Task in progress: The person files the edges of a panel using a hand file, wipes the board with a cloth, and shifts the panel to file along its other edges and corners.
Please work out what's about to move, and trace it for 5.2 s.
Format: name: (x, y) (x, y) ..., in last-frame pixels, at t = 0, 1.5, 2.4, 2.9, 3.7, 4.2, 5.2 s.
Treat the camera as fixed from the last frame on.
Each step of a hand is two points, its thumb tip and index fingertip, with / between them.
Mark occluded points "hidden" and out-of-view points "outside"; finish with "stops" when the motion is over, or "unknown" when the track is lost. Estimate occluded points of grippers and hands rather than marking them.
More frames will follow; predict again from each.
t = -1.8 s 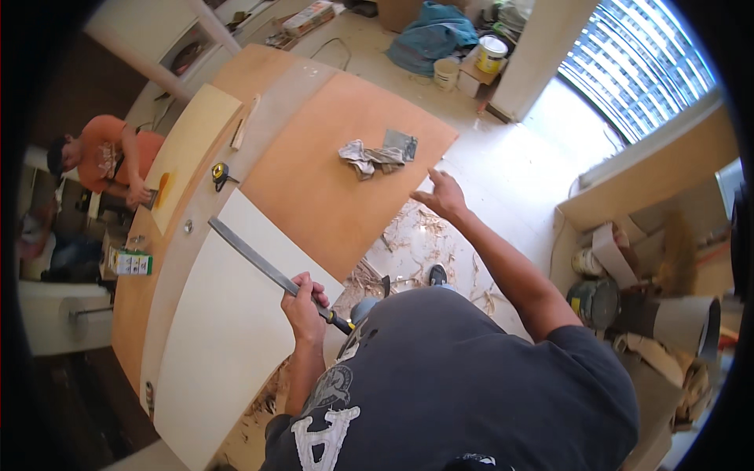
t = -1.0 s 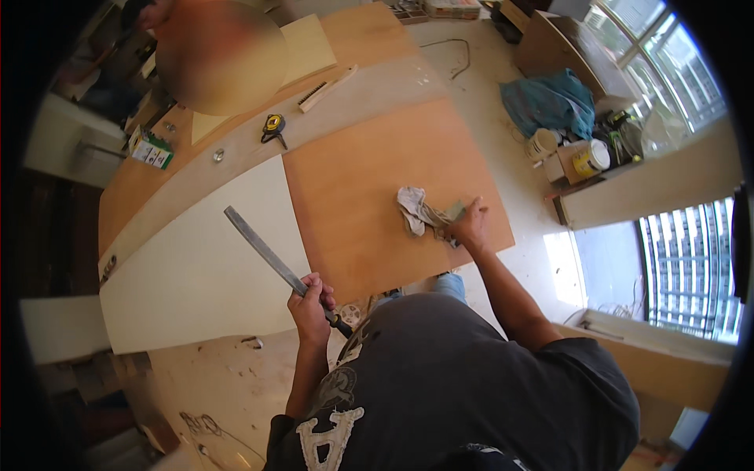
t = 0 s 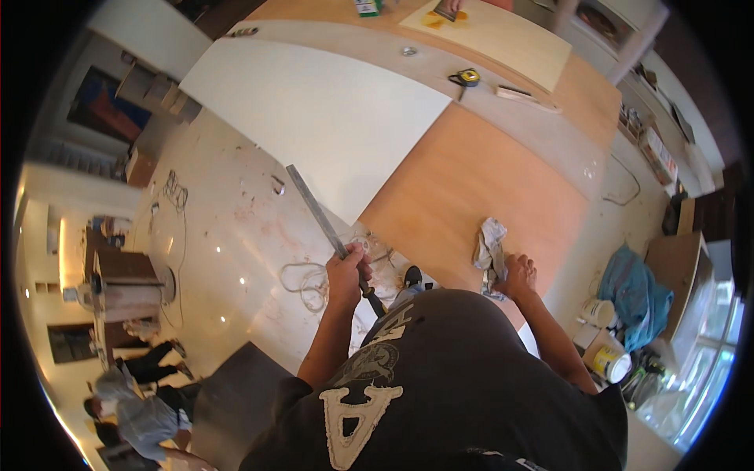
long metal hand file with black handle: (338, 246) (307, 193) (381, 255) (419, 285) (452, 305) (450, 318) (448, 302)
large white laminate panel: (318, 112) (330, 123) (379, 147) (421, 177) (459, 214) (443, 204) (443, 204)
crumpled whitish cloth: (490, 246) (540, 202) (540, 202) (540, 202) hidden hidden hidden
left hand: (359, 248)/(361, 247) (311, 179)/(313, 184) (391, 247)/(394, 254) (427, 278)/(428, 288) (459, 301)/(454, 305) (453, 313)/(440, 303) (443, 287)/(421, 278)
right hand: (498, 289)/(509, 262) (403, 165)/(405, 168) (495, 241)/(490, 237) (528, 270)/(521, 267) (554, 283)/(548, 299) (504, 239)/(496, 215) (473, 236)/(454, 209)

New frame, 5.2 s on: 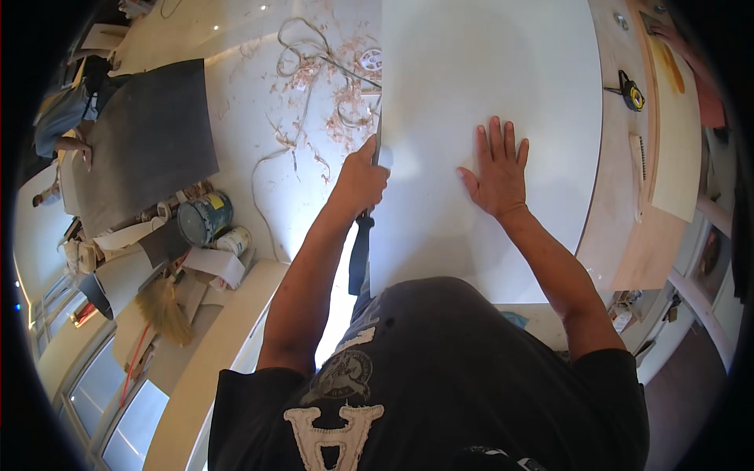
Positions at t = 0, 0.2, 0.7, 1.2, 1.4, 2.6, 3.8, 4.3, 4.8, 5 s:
long metal hand file with black handle: (371, 188) (369, 183) (369, 200) (366, 221) (375, 223) (376, 212) (378, 190) (373, 191) (370, 208) (372, 209)
left hand: (384, 171)/(377, 139) (383, 172)/(383, 142) (377, 191)/(379, 153) (374, 216)/(375, 178) (380, 212)/(382, 180) (381, 195)/(373, 157) (380, 178)/(382, 141) (379, 175)/(379, 144) (378, 194)/(375, 160) (378, 192)/(376, 160)

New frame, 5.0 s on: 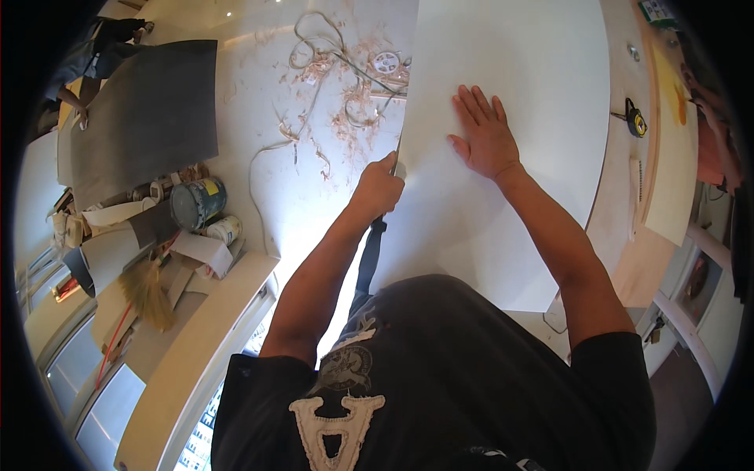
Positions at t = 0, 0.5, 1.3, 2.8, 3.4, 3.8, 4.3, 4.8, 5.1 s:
long metal hand file with black handle: (385, 203) (377, 221) (381, 245) (361, 235) (384, 215) (384, 207) (381, 201) (379, 211) (381, 207)
left hand: (395, 186)/(395, 155) (385, 217)/(387, 180) (387, 242)/(386, 208) (361, 229)/(355, 197) (389, 208)/(386, 169) (388, 209)/(387, 172) (387, 204)/(389, 170) (382, 217)/(384, 181) (380, 206)/(383, 174)
right hand: (457, 134)/(461, 98) (459, 132)/(463, 97) (457, 130)/(462, 95) (438, 150)/(415, 132) (439, 151)/(431, 115) (436, 152)/(438, 109) stops

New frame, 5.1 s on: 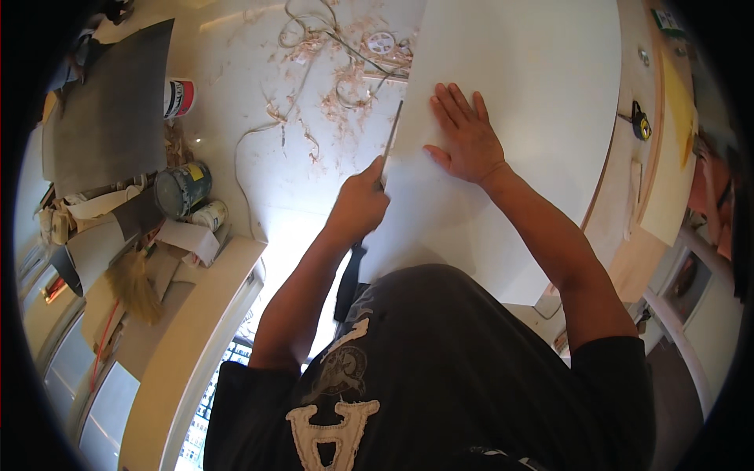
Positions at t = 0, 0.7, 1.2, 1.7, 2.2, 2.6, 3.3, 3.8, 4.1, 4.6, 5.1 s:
long metal hand file with black handle: (375, 203) (369, 233) (367, 233) (367, 244) (362, 263) (356, 250) (322, 279) (308, 304) (322, 302) (355, 282) (348, 277)
left hand: (375, 202)/(376, 167) (376, 224)/(374, 191) (369, 246)/(370, 208) (368, 255)/(368, 216) (366, 270)/(365, 231) (361, 262)/(355, 224) (326, 270)/(316, 236) (309, 302)/(311, 285) (328, 304)/(329, 277) (369, 278)/(369, 250) (360, 262)/(365, 236)

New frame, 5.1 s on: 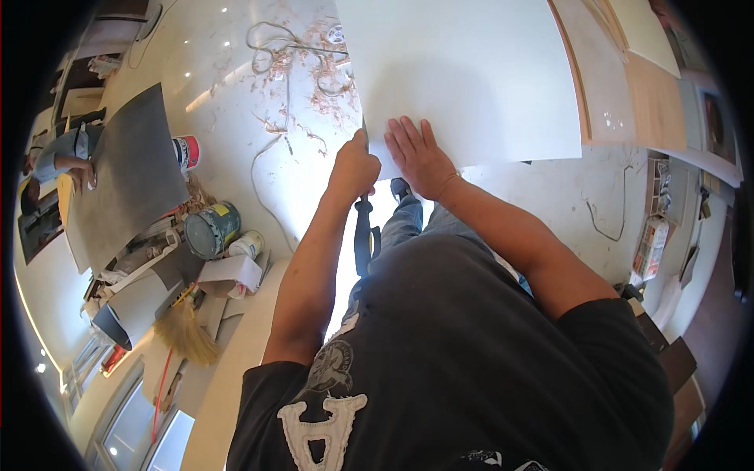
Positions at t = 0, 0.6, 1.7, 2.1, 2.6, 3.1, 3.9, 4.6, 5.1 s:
long metal hand file with black handle: (363, 188) (357, 199) (367, 220) (370, 222) (371, 220) (349, 215) (345, 259) (345, 264) (357, 225)
curled strip of laminate trim: (358, 124) (358, 124) (358, 124) (358, 124) (358, 124) hidden hidden (418, 183) (343, 87)
left hand: (366, 161)/(366, 142) (361, 177)/(353, 143) (369, 200)/(365, 168) (376, 194)/(369, 175) (382, 194)/(370, 166) (357, 194)/(350, 177) (337, 244)/(339, 235) (336, 251)/(341, 247) (358, 214)/(351, 197)
right hand: (403, 162)/(391, 134) (408, 185)/(392, 185) (405, 141)/(375, 145) (405, 140)/(373, 148) (403, 140)/(370, 150) (374, 173)/(358, 182) (391, 166)/(390, 153) (379, 184)/(380, 181) (353, 112)/(342, 102)

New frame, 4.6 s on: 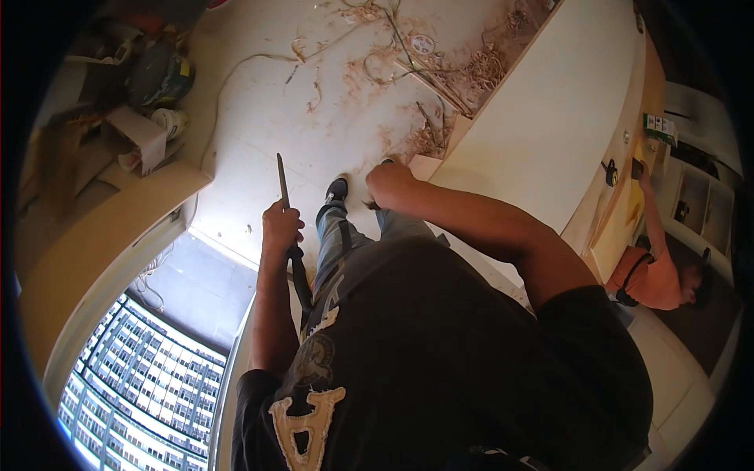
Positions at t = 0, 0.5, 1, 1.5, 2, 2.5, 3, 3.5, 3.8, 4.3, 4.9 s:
long metal hand file with black handle: (290, 230) (342, 209) (416, 200) (420, 185) (414, 192) (425, 173) (429, 172) (422, 173) (426, 168) (428, 179) (411, 194)
curled strip of laminate trim: (372, 204) (397, 85) (401, 95) stops
left hand: (292, 212)/(296, 211) (356, 202)/(352, 180) (433, 203)/(429, 176) (427, 185)/(424, 165) (420, 192)/(419, 173) (440, 166)/(435, 146) (434, 172)/(430, 151) (435, 164)/(431, 148) (437, 159)/(432, 142) (433, 180)/(430, 159) (420, 191)/(421, 164)
right hand: (380, 191)/(380, 188) (434, 131)/(436, 117) (455, 176)/(459, 145) (457, 169)/(469, 136) stops

